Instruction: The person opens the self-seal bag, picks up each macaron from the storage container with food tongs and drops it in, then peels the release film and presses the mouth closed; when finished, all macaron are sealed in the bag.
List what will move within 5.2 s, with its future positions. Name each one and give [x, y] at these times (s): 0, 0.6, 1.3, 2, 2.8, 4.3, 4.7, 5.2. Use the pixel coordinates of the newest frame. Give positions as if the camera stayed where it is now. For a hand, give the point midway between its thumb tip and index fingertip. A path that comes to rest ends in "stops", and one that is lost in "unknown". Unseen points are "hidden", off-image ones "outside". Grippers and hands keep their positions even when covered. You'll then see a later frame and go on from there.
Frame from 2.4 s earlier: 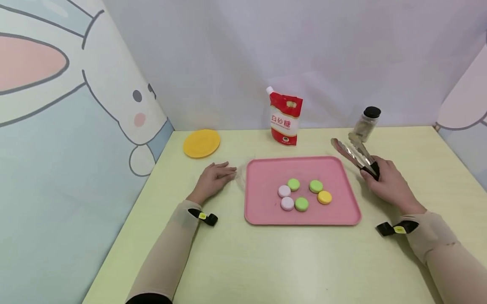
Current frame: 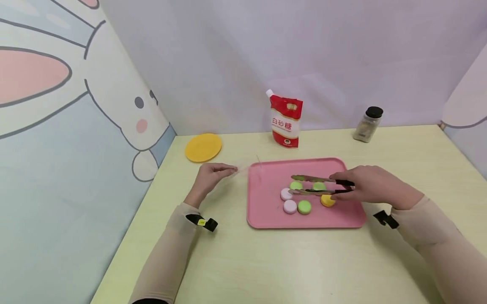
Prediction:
metal food tongs with black handle: [323, 185] [323, 175] [287, 151] [261, 176] [249, 186] [307, 178] [305, 190] [305, 188]
clear self-seal bag: [240, 173] [243, 169] [241, 173] [239, 183] [240, 193] [247, 173] stops
green macaron: [296, 186] [294, 173] [257, 148] [240, 178] hidden [229, 179] stops
left hand: [234, 170] [234, 166] [239, 169] [243, 170] [246, 172] [232, 166] stops
right hand: [337, 194] [335, 184] [298, 163] [273, 181] [259, 188] [318, 185] [323, 199] [320, 201]

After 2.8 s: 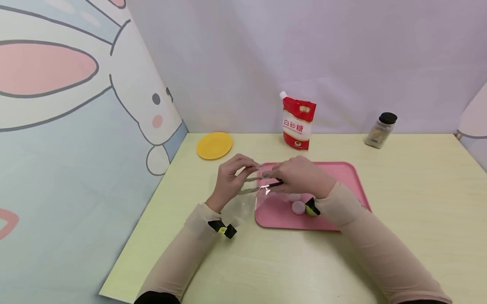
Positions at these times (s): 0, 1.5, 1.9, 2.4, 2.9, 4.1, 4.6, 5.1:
metal food tongs with black handle: [260, 184] [317, 179] [314, 191] [315, 188] [315, 178] [267, 173] [338, 177] [368, 201]
clear self-seal bag: [251, 190] [257, 172] stops
pale purple macaron: [294, 197] [294, 197] [294, 197] [296, 187] [292, 175] [243, 184] stops
left hand: [258, 170] [243, 164] stops
right hand: [270, 187] [328, 186] [333, 201] [330, 203] [326, 192] [279, 179] [346, 187] [381, 215]

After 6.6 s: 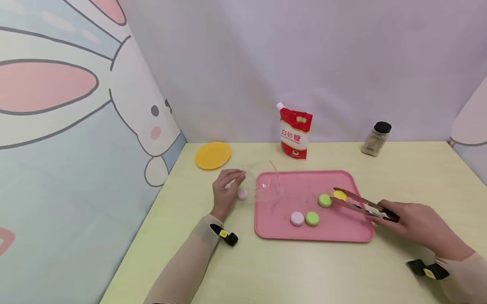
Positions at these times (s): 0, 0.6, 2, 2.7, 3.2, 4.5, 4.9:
metal food tongs with black handle: [365, 205] [344, 189] [263, 175] [276, 176] [315, 205] [326, 201] [326, 198]
yellow macaron: [340, 196] [320, 182] [248, 184] stops
pale purple macaron: [298, 219] [298, 219] [298, 219] [298, 219] [298, 219] [305, 202] [303, 198]
right hand: [382, 223] [361, 206] [275, 185] [290, 188] [331, 215] [345, 212] [346, 209]

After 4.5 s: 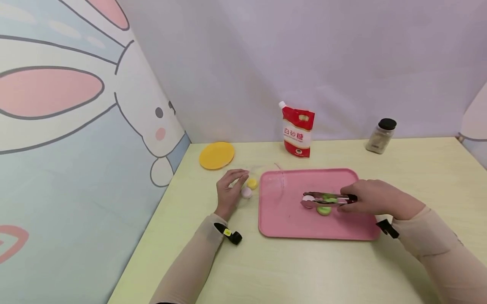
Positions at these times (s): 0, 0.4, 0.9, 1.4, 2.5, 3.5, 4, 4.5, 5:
metal food tongs with black handle: [330, 199] [330, 196] [331, 193] [312, 182] [270, 179] [281, 176] [303, 171] [346, 188] [355, 195]
pale purple macaron: [308, 200] [307, 197] [307, 193] [290, 181] [255, 193] stops
right hand: [348, 210] [350, 207] [351, 205] [330, 195] [286, 190] [295, 186] [320, 185] [364, 203] [365, 203]

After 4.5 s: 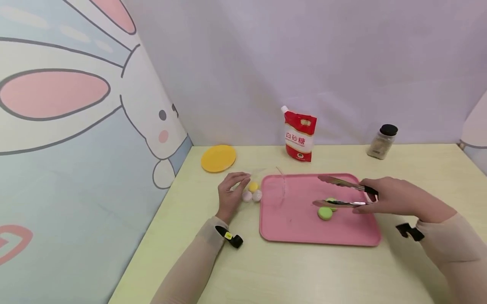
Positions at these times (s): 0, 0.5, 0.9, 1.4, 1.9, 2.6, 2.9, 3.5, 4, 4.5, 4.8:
metal food tongs with black handle: [347, 193] [356, 199] [357, 195] [354, 188] [353, 190] [348, 196] [348, 192] [309, 185] [283, 175] [285, 172] [289, 167]
green macaron: [332, 203] [332, 203] [332, 201] [331, 192] [331, 192] [332, 191] [331, 186] [293, 183] [271, 175] [273, 171] [276, 166]
right hand: [365, 207] [366, 208] [366, 204] [363, 199] [363, 198] [362, 207] [361, 202] [322, 199] [294, 186] [295, 182] [297, 179]

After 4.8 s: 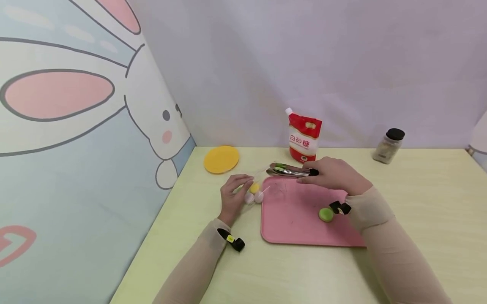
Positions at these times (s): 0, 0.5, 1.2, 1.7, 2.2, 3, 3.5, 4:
metal food tongs with black handle: [293, 171] [276, 183] [273, 183] [291, 185] [335, 192] [348, 209] [349, 213] [348, 215]
green macaron: [279, 169] [265, 181] hidden hidden [238, 190] stops
right hand: [301, 183] [287, 193] [283, 191] [303, 195] [347, 203] [357, 219] [359, 223] [364, 226]

